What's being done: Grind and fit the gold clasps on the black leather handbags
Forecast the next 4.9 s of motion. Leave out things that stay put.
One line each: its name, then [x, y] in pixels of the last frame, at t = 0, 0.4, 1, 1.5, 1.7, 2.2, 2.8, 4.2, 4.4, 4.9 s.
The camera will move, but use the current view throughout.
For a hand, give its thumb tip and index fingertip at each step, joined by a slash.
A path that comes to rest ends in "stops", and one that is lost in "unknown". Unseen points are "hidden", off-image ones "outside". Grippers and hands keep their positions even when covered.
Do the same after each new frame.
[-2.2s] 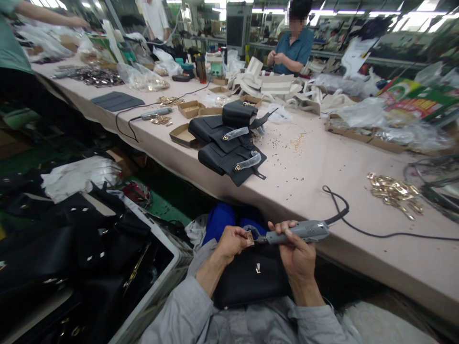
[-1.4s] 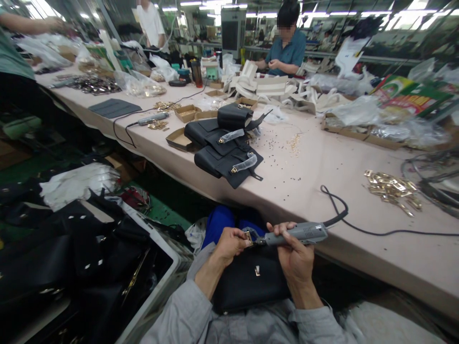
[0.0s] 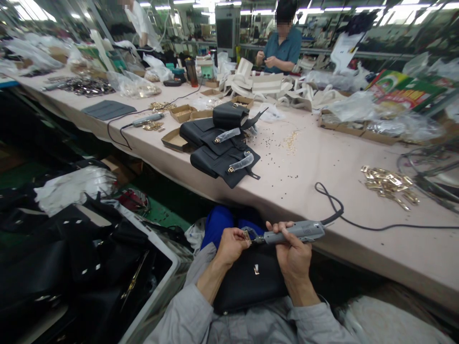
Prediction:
gray corded rotary tool: [293, 233] [292, 233] [294, 234] [294, 233] [294, 233] [293, 234] [291, 236] [291, 240] [290, 239] [286, 245]
right hand: [285, 229]/[291, 228] [285, 229]/[291, 228] [288, 230]/[293, 228] [287, 230]/[290, 228] [287, 230]/[292, 228] [285, 230]/[290, 228] [280, 232]/[287, 231] [278, 237]/[284, 234] [279, 236]/[284, 233] [270, 241]/[277, 240]

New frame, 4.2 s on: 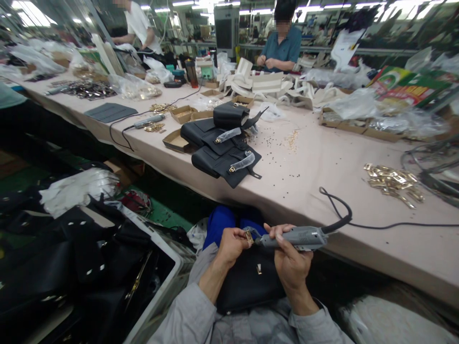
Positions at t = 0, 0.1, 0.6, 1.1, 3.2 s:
gray corded rotary tool: [293, 239] [293, 238] [289, 245] [282, 251] [359, 197]
left hand: [253, 245]/[251, 239] [252, 245]/[251, 239] [252, 245]/[252, 241] [253, 236]/[252, 240] unknown
right hand: [281, 236]/[287, 233] [281, 236]/[287, 232] [272, 240]/[280, 239] [259, 243]/[263, 250] unknown

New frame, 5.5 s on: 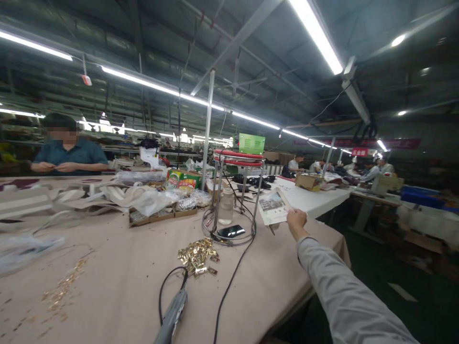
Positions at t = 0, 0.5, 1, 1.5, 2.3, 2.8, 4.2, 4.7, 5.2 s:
small paper notebook: [274, 206] [271, 229] [268, 256] [264, 261] [266, 264] [256, 255] [253, 260] stops
black pen: [273, 230] [274, 256] [277, 289] [279, 284] [282, 276] [282, 264] [280, 276] stops

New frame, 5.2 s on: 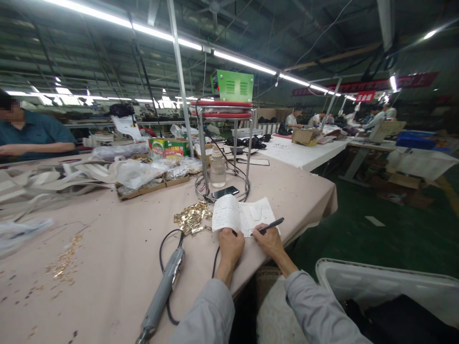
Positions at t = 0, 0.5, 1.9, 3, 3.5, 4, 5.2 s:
small paper notebook: [244, 217] [244, 217] [244, 216] [243, 216] [254, 216] [256, 216] [264, 188]
black pen: [269, 226] [270, 226] [271, 226] [276, 222] [284, 224] hidden hidden
left hand: [237, 233]/[237, 233] [238, 233]/[237, 234] [237, 233]/[237, 234] [237, 233]/[236, 233] [241, 238]/[244, 225] [245, 241]/[249, 230] [255, 249]/[251, 242]
right hand: [256, 231]/[255, 235] [257, 231]/[256, 235] [258, 229]/[258, 235] [262, 222]/[261, 231] [278, 220]/[277, 219] [265, 214]/[268, 221] [260, 216]/[260, 216]

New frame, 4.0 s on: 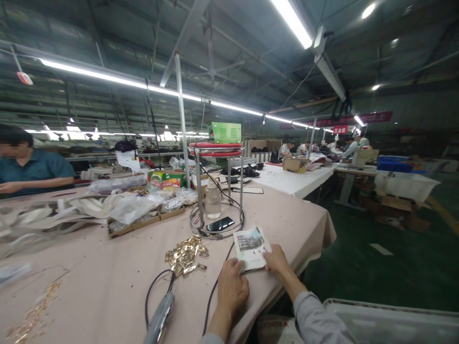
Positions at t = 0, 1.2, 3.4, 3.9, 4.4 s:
small paper notebook: [252, 248] [259, 218] stops
left hand: [241, 280]/[245, 266] [252, 289]/[248, 281] unknown
right hand: [260, 246]/[264, 255] [257, 249]/[256, 249] unknown

